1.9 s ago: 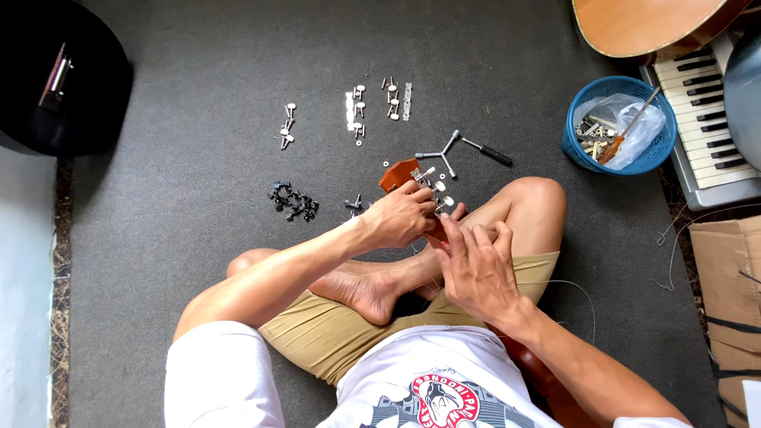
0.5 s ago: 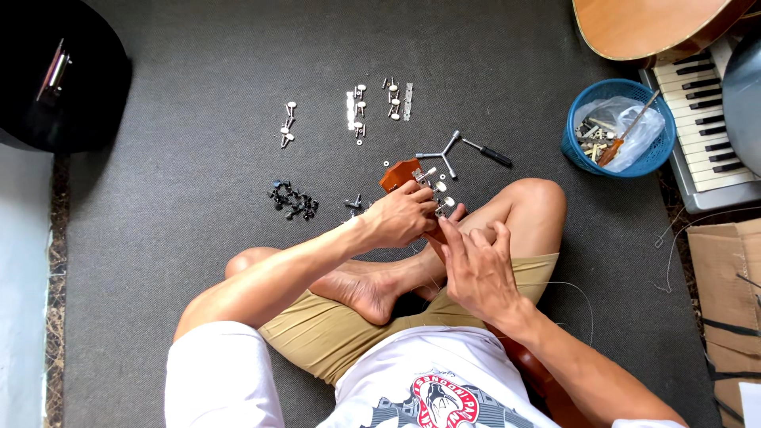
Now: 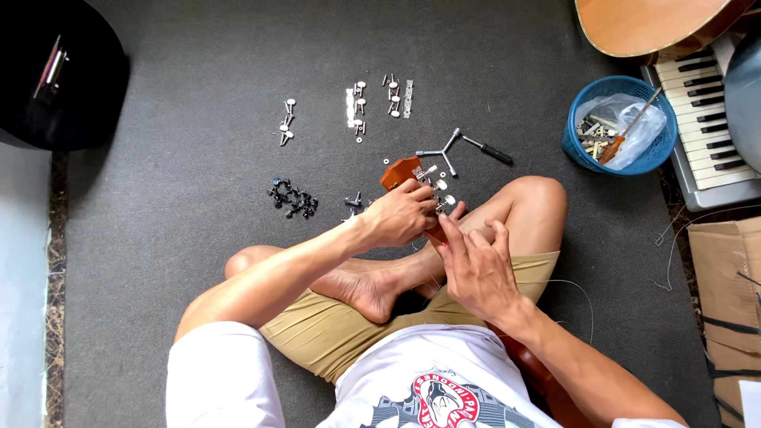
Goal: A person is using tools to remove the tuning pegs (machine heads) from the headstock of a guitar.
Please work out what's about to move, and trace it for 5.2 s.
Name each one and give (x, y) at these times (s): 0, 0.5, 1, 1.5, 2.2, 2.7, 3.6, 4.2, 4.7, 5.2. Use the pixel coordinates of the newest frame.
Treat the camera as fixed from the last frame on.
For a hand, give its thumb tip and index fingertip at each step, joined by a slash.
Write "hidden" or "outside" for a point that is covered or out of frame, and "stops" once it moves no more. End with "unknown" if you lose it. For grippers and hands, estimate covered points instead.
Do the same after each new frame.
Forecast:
reddish-brown guitar: (511, 345) (511, 345) (487, 317) (475, 312) (482, 292) stops
small red-handled screwdriver: hidden hidden (497, 232) (454, 234) (425, 229) (466, 202) (528, 166) (530, 164) (531, 163) (522, 152)
silver tuner mounting plate: hidden hidden hidden hidden (383, 219) (310, 199) (286, 147) (275, 124) (275, 118) (272, 124)
left hand: (422, 230)/(427, 221) (421, 230)/(422, 223) (426, 231)/(423, 223) (428, 221)/(422, 219) (390, 225)/(387, 222) (313, 199)/(313, 205) (274, 114)/(275, 117) (276, 132)/(272, 131) (275, 128)/(273, 125) (328, 152)/(336, 155)
right hand: (442, 248)/(441, 215) (446, 250)/(439, 214) (513, 233)/(499, 221) (444, 237)/(443, 222) (399, 223)/(395, 228) (447, 187)/(442, 188) (526, 155)/(526, 155) (526, 157)/(527, 155) (526, 157)/(528, 155) (523, 150)/(525, 150)

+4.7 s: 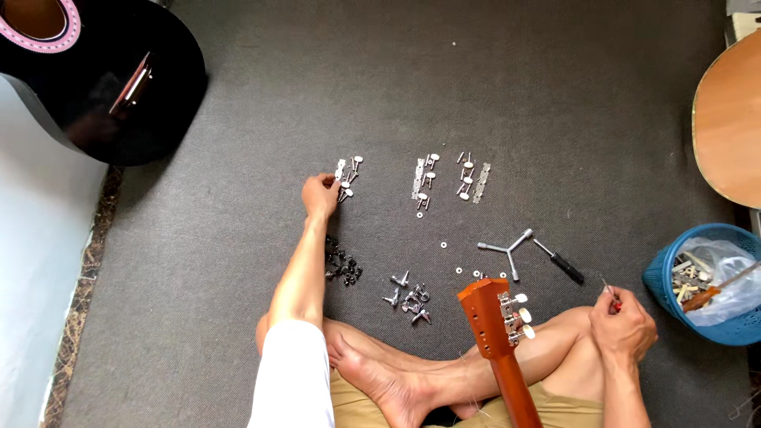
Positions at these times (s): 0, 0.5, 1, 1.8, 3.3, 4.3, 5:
reddish-brown guitar: (516, 395) (516, 395) (507, 423) outside outside outside outside
small red-handled screwdriver: (614, 298) (609, 290) (578, 292) (527, 278) stops
black-handled screwdriver: (560, 262) (560, 262) (560, 262) (560, 261) (555, 356) (526, 349) (522, 333)
left hand: (338, 181)/(336, 177) (397, 247)/(403, 249) (499, 313)/(487, 291) (486, 327)/(472, 306) (497, 334)/(489, 322) (489, 325)/(484, 320) (494, 337)/(492, 329)
right hand: (610, 292)/(612, 290) (612, 291)/(614, 290) (587, 305)/(587, 298) (558, 270)/(563, 261) (561, 379)/(560, 364) (532, 378)/(526, 369) (518, 359)/(507, 345)

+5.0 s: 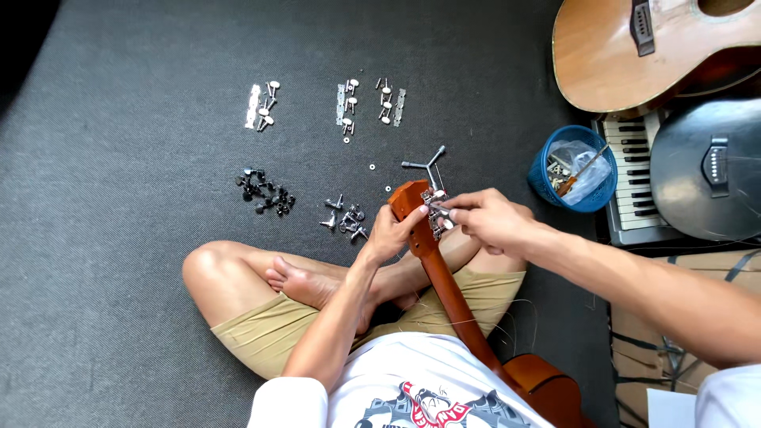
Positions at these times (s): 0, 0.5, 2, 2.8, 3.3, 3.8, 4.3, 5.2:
black-handled screwdriver: (448, 213) (440, 215) (465, 221) (471, 214) (467, 215) stops
right hand: (451, 215)/(440, 212) (460, 239)/(432, 204) (467, 228)/(462, 209) (467, 222)/(470, 197) (467, 222)/(471, 190) (465, 227)/(477, 189) (470, 223)/(480, 185) (472, 223)/(478, 186)

